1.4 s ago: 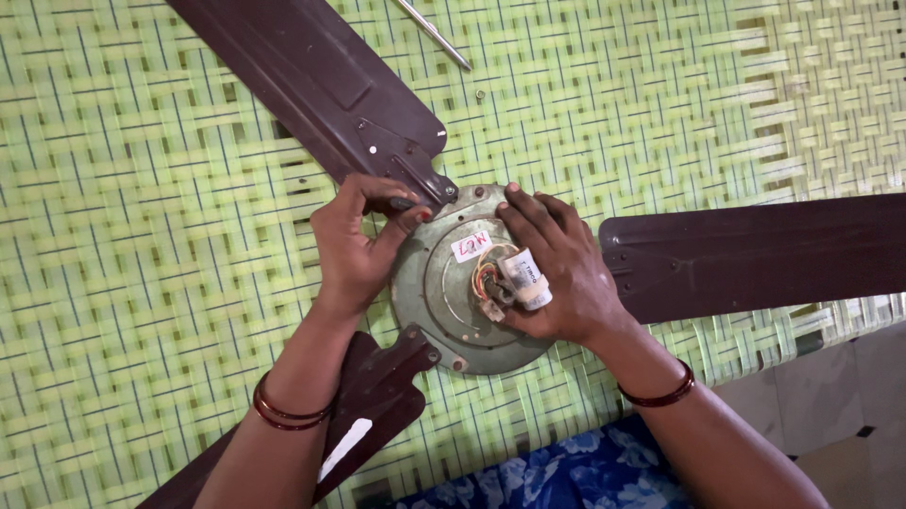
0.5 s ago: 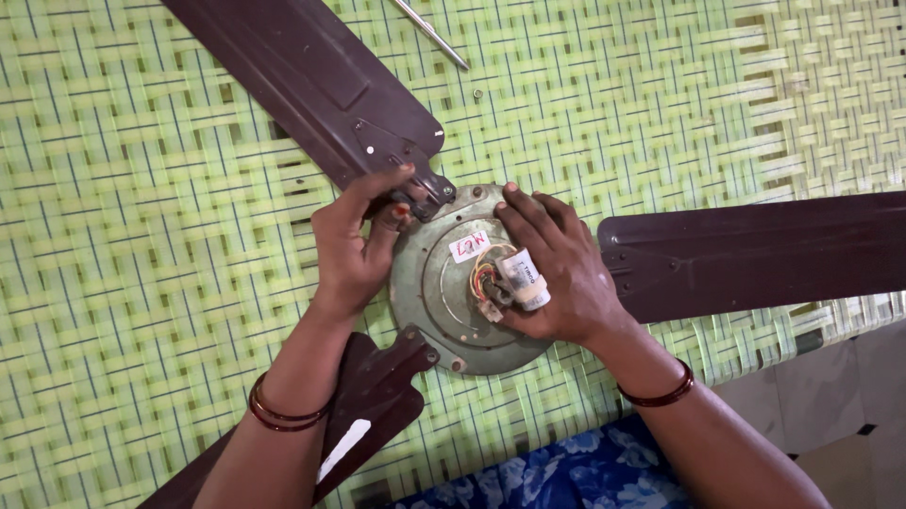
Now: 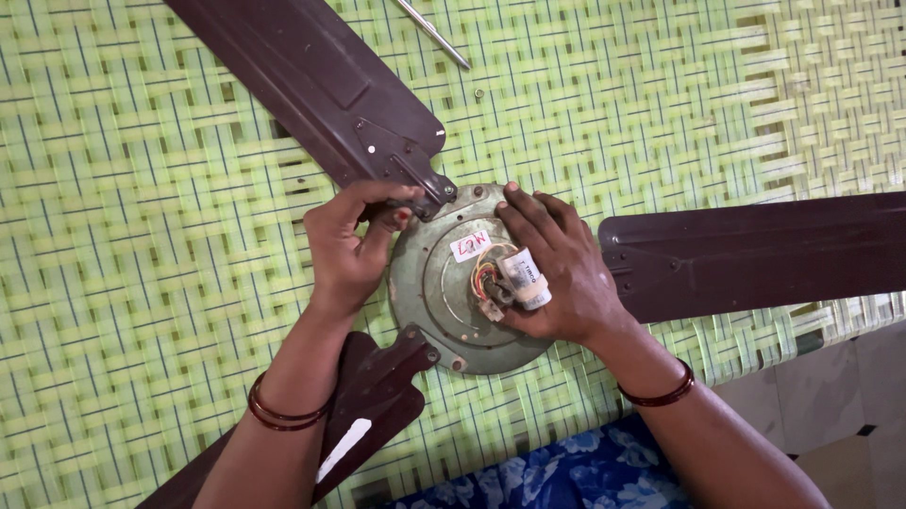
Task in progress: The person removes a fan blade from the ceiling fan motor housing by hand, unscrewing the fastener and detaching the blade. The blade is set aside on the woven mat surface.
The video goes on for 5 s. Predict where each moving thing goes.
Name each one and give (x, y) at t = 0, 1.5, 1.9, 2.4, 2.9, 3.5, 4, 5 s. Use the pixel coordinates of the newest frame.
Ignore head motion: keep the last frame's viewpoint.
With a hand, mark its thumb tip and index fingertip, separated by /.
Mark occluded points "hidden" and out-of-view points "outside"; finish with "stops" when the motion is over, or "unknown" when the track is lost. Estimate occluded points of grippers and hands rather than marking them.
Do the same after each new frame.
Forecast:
left hand: (403, 205)/(406, 190) (398, 205)/(403, 186) (399, 206)/(405, 186) (403, 202)/(414, 190) (415, 210)/(398, 206) (403, 205)/(410, 194) (395, 207)/(375, 206) (390, 200)/(383, 190)

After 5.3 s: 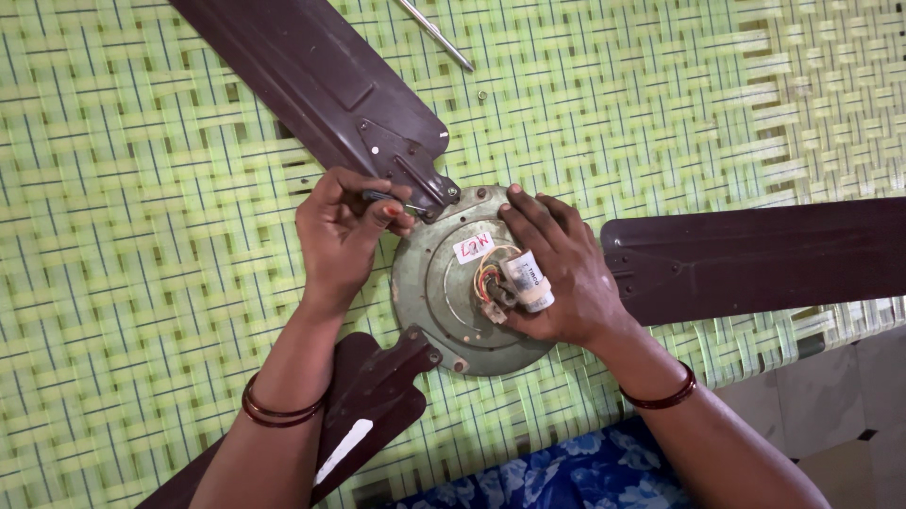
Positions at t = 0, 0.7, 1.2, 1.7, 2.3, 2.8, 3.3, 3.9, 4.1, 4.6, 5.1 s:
left hand: (389, 199)/(379, 190) (387, 194)/(391, 156) (389, 194)/(385, 155) (397, 194)/(394, 153) (422, 211)/(415, 195) (414, 215)/(402, 205) (402, 199)/(408, 163) (421, 209)/(413, 195) (423, 214)/(411, 197) (410, 205)/(413, 169) (405, 205)/(411, 185)

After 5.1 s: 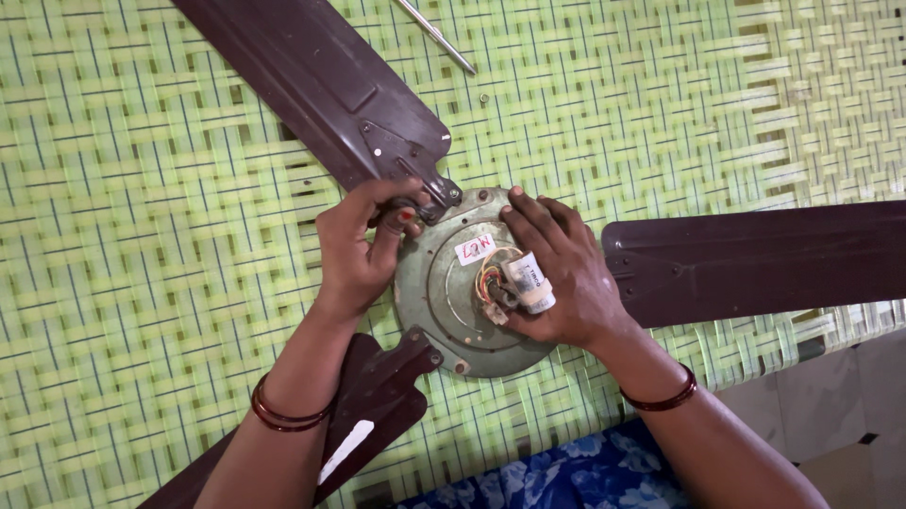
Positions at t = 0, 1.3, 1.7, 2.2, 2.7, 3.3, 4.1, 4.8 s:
left hand: (408, 206)/(414, 187) (403, 208)/(414, 190) (415, 212)/(405, 207) (399, 205)/(398, 194) (406, 206)/(405, 188) (406, 198)/(408, 193) (414, 207)/(408, 197) (401, 202)/(419, 182)

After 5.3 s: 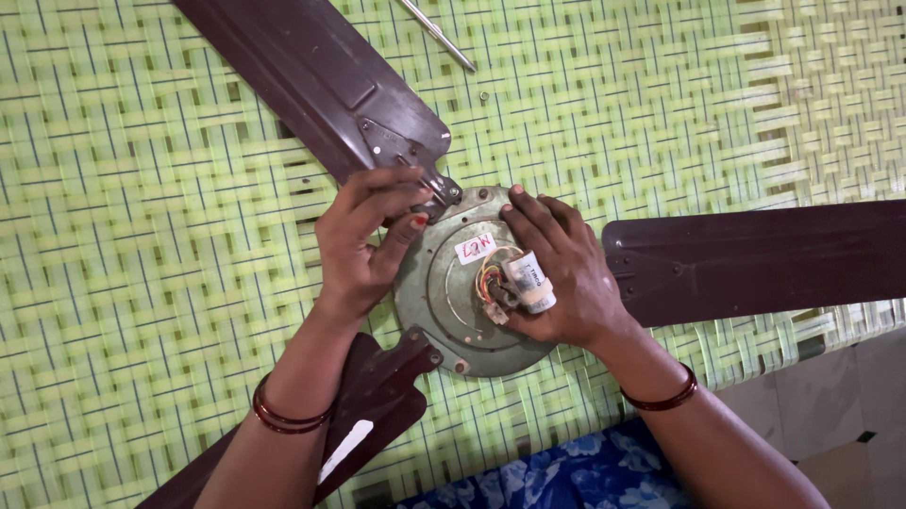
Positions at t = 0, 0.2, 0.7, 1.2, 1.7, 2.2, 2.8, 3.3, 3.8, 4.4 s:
small dark-handled screwdriver: (408, 211) (406, 211) (394, 205) (392, 205) (384, 202) (389, 202) (395, 201) (394, 200) (397, 205) (397, 208)
left hand: (426, 215)/(423, 194) (424, 216)/(410, 200) (398, 207)/(386, 190) (398, 207)/(402, 195) (387, 207)/(373, 202) (397, 203)/(398, 178) (394, 200)/(405, 191) (394, 202)/(400, 183) (404, 204)/(409, 191) (412, 212)/(405, 201)

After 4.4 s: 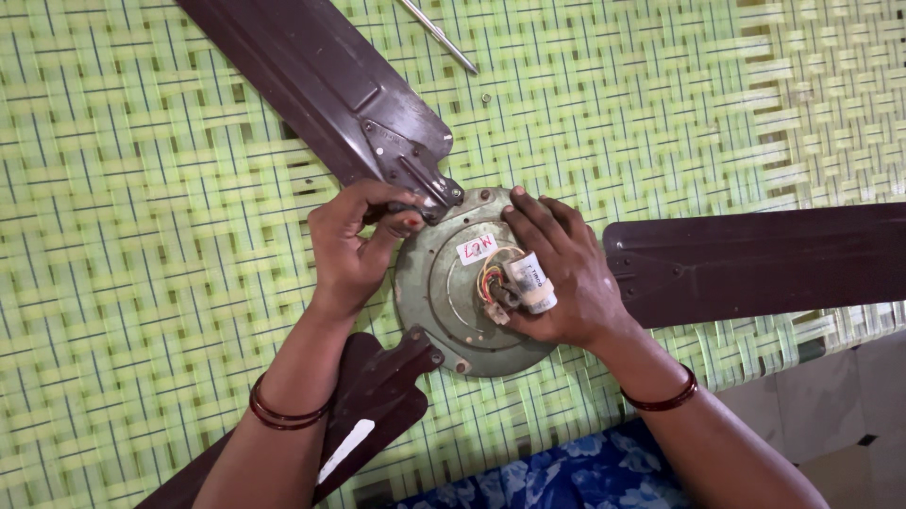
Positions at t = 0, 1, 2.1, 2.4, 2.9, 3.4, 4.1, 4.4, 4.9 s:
left hand: (414, 211)/(407, 200) (405, 202)/(410, 186) (403, 202)/(413, 170) (404, 200)/(407, 178) (425, 225)/(428, 202) (436, 226)/(425, 210) (439, 223)/(429, 207) (431, 221)/(437, 201) (439, 218)/(436, 199)

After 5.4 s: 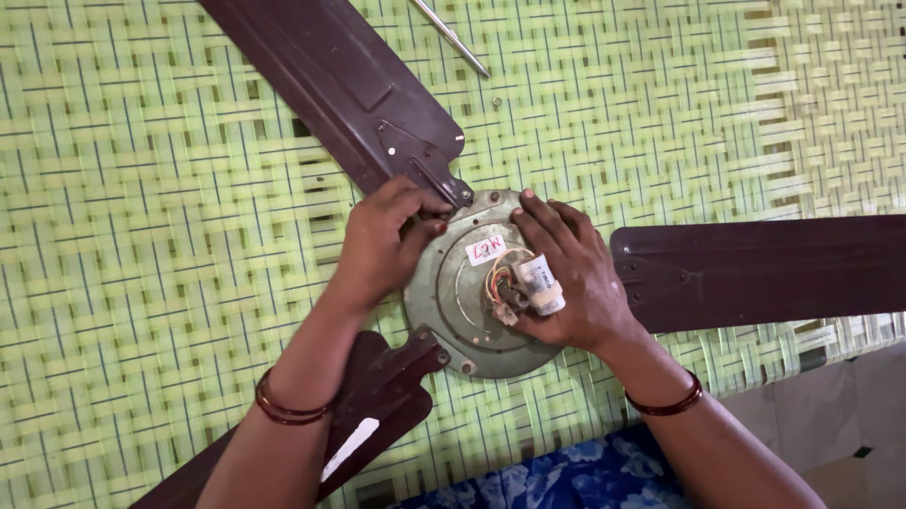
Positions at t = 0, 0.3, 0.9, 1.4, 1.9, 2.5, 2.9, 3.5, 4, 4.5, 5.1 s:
small metal blade screw: (444, 216) (443, 214) (445, 213) (446, 215) (445, 216) (445, 215) (446, 214) (420, 186) (432, 183) (517, 210) hidden
left hand: (444, 226)/(443, 209) (443, 225)/(435, 209) (446, 225)/(449, 201) (446, 225)/(450, 202) (441, 225)/(452, 200) (444, 224)/(448, 204) (448, 224)/(450, 200) (412, 192)/(405, 181) (424, 192)/(428, 177) (515, 218)/(505, 216) (361, 138)/(312, 122)
right hand: (505, 313)/(517, 214) (504, 313)/(516, 214) (506, 312)/(518, 214) (505, 314)/(518, 215) (506, 314)/(517, 214) (505, 313)/(517, 213) (507, 313)/(518, 214) (528, 316)/(518, 210) (568, 224)/(541, 197) (520, 234)/(513, 198) (533, 216)/(537, 203)

